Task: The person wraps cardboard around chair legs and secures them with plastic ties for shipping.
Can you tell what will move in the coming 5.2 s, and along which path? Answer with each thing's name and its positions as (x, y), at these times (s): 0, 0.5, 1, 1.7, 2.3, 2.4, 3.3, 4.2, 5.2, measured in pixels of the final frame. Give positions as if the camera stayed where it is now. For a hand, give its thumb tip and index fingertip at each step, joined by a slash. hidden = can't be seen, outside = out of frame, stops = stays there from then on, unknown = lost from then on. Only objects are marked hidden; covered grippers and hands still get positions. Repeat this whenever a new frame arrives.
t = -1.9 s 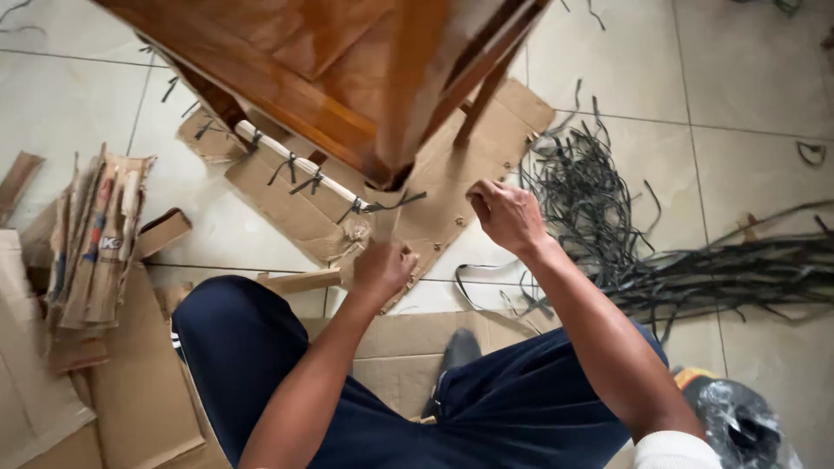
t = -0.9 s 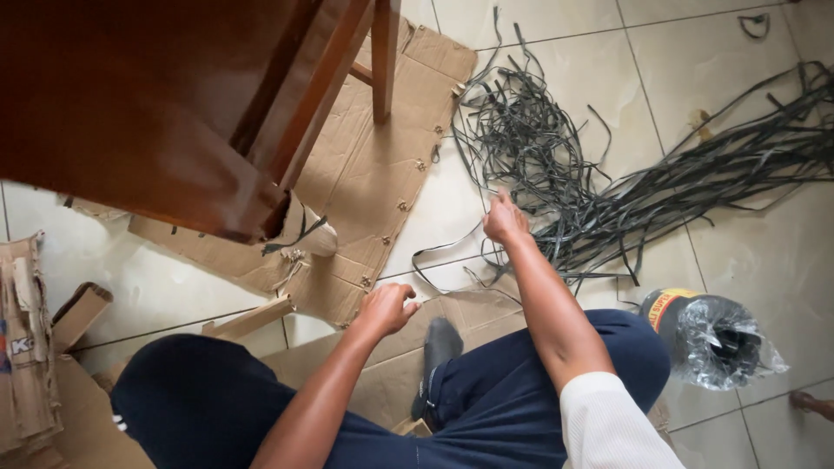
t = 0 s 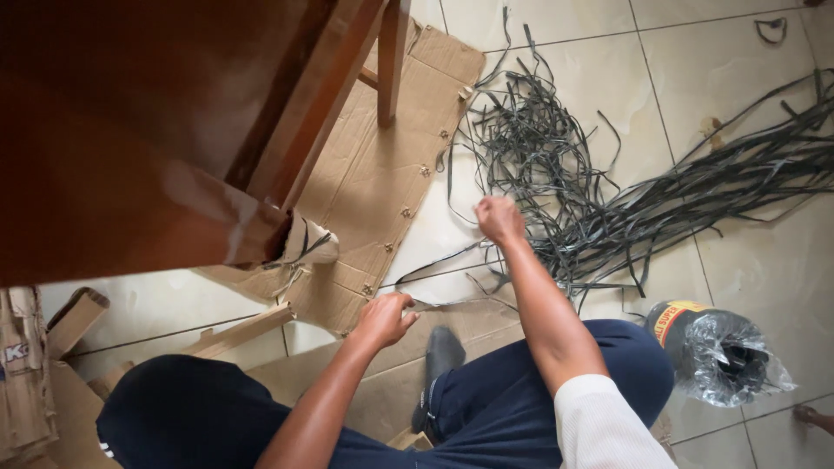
short black plastic tie: hidden hidden hidden (445, 233) (350, 297) (333, 298) hidden (307, 245) (315, 265)
left hand: (417, 316)/(410, 306) (410, 314)/(404, 306) (406, 316)/(401, 305) (394, 305)/(389, 296) (348, 290)/(348, 288) (325, 288)/(325, 289) (252, 263)/(248, 256) (271, 255)/(271, 250) (301, 264)/(307, 261)
right hand: (475, 207)/(479, 209) (494, 179)/(547, 153) (491, 182)/(501, 184) (435, 244)/(440, 237) (350, 305)/(350, 298) (334, 317)/(341, 306) (378, 214)/(384, 212) (334, 231)/(331, 225) (316, 271)/(313, 272)

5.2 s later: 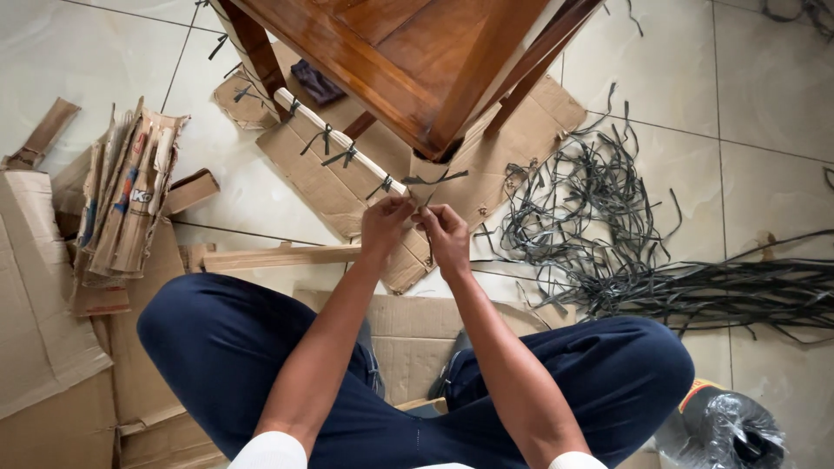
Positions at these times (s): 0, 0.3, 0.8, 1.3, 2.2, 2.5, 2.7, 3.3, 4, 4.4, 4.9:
left hand: (411, 201)/(413, 202) (413, 201)/(415, 202) (417, 209)/(418, 206) (416, 210)/(418, 207) (418, 214)/(414, 214) (423, 218)/(420, 218) (419, 213)/(414, 217) (408, 200)/(413, 206) (414, 209)/(414, 203) (416, 212)/(412, 206) (419, 216)/(415, 215)
right hand: (425, 210)/(419, 211) (430, 207)/(426, 210) (427, 213)/(423, 215) (427, 211)/(421, 214) (427, 216)/(426, 208) (431, 212)/(426, 201) (434, 209)/(428, 201) (424, 209)/(424, 203) (424, 208)/(423, 202) (425, 213)/(424, 206) (431, 204)/(435, 199)

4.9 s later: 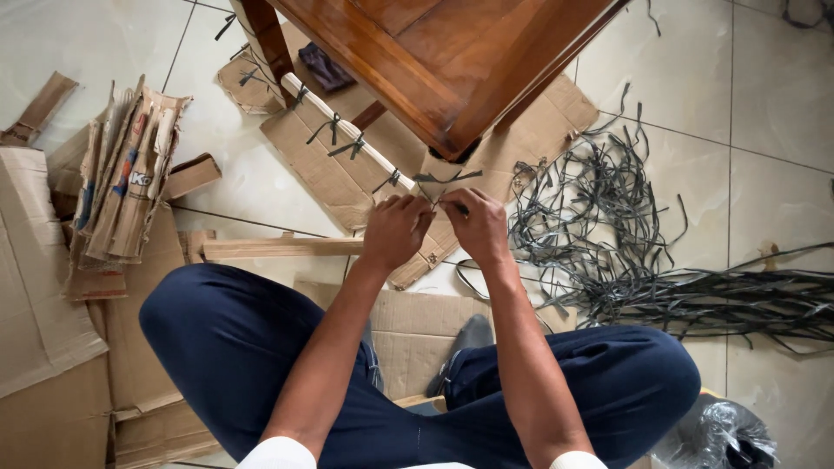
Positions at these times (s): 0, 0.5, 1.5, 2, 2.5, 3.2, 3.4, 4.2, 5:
left hand: (429, 214)/(424, 212) (422, 213)/(416, 209) (411, 204)/(424, 194) (414, 215)/(427, 197) (424, 214)/(423, 212) (419, 208)/(432, 195) (422, 207)/(434, 194) stops
right hand: (442, 202)/(446, 197) (455, 196)/(457, 194) (456, 189)/(461, 186) (452, 209)/(449, 201) (439, 214)/(432, 202) (437, 214)/(437, 201) (438, 213)/(439, 206) (440, 206)/(447, 207) (438, 210)/(436, 198)

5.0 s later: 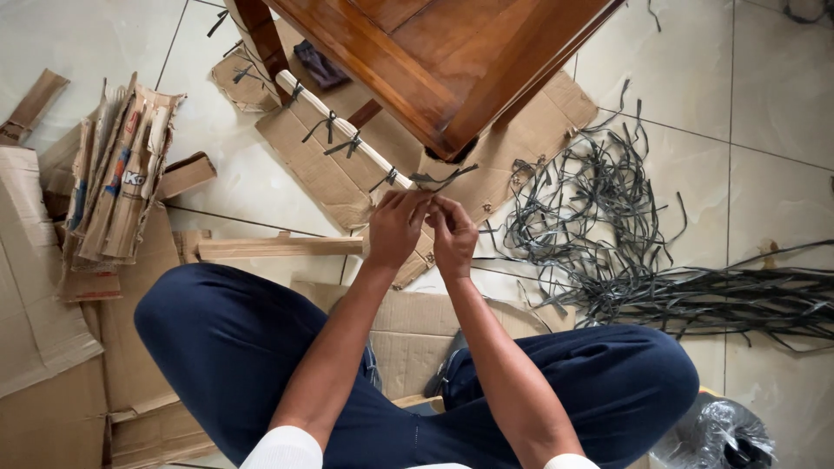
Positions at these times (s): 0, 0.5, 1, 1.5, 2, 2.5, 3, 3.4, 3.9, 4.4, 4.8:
short black plastic tie: hidden hidden hidden hidden hidden (491, 224) (491, 224) (495, 221) (442, 236) (458, 231) (463, 208)
left hand: (426, 203)/(427, 194) (426, 202)/(424, 195) (425, 198)/(425, 195) (420, 193)/(421, 190) (428, 199)/(429, 194) (442, 206)/(436, 200) (465, 274)/(468, 261) (461, 271)/(463, 259) (427, 229)/(427, 240) (434, 244)/(430, 248) (410, 219)/(405, 214)
right hand: (437, 209)/(435, 197) (435, 210)/(430, 203) (436, 210)/(434, 202) (437, 207)/(436, 207) (432, 208)/(429, 211) (440, 217)/(439, 218) (476, 236)/(491, 225) (485, 231)/(495, 222) (433, 245)/(430, 247) (451, 230)/(443, 225) (466, 212)/(463, 202)

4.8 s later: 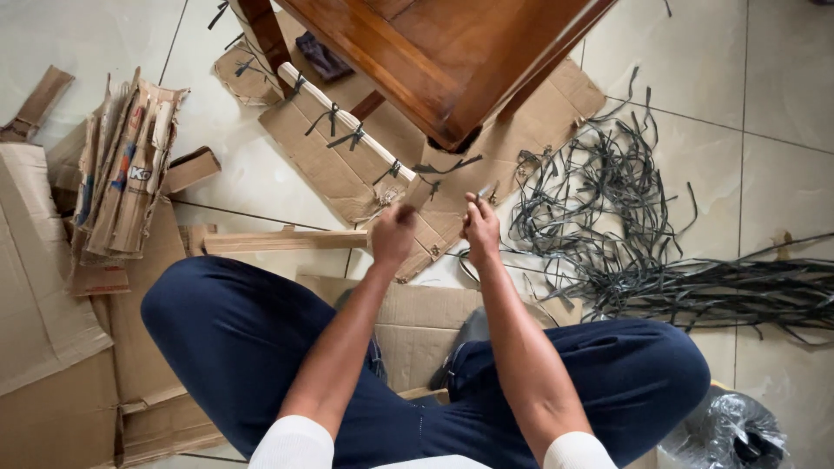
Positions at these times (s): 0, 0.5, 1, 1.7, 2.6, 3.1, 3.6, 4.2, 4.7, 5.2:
short black plastic tie: (467, 201) (429, 182) (426, 184) (421, 212) (419, 217) (419, 216) (421, 212) (420, 207) stops
left hand: (414, 213)/(409, 209) (412, 187)/(422, 164) (405, 188)/(404, 186) (410, 203)/(411, 206) (422, 215)/(422, 213) (421, 213)/(422, 211) (416, 216)/(416, 215) (416, 206)/(411, 211) (414, 206)/(418, 209) (414, 211)/(416, 201)
right hand: (470, 205)/(467, 195) (456, 184)/(458, 191) (450, 185)/(447, 185) (433, 216)/(430, 217) (443, 230)/(434, 222) (425, 223)/(427, 216) (428, 223)/(423, 205) (425, 213)/(426, 208) (428, 212)/(433, 209) (426, 215)/(423, 209)

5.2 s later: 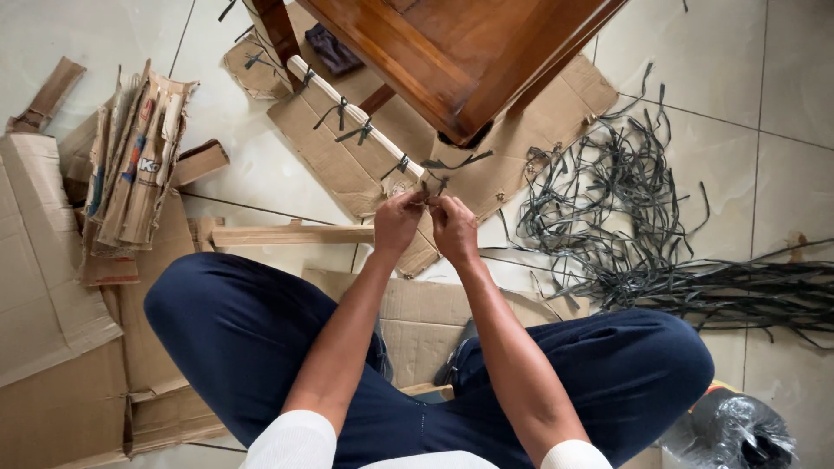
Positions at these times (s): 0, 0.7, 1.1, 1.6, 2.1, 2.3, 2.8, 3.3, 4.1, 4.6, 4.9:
left hand: (421, 203)/(423, 193) (416, 203)/(410, 203) (412, 194)/(406, 195) (407, 195)/(409, 190) (420, 208)/(420, 209) (425, 209)/(423, 207) (397, 177)/(423, 188) (428, 191)/(425, 189) (424, 189)/(421, 195) (420, 190)/(416, 190) (420, 193)/(423, 192)
right hand: (433, 207)/(431, 201) (441, 203)/(446, 203) (449, 198)/(453, 199) (443, 206)/(445, 202) (434, 212)/(431, 197) (430, 209)/(430, 197) (429, 200)/(431, 198) (430, 203)/(429, 200) (433, 199)/(435, 197) (428, 204)/(426, 196) (429, 204)/(427, 198)

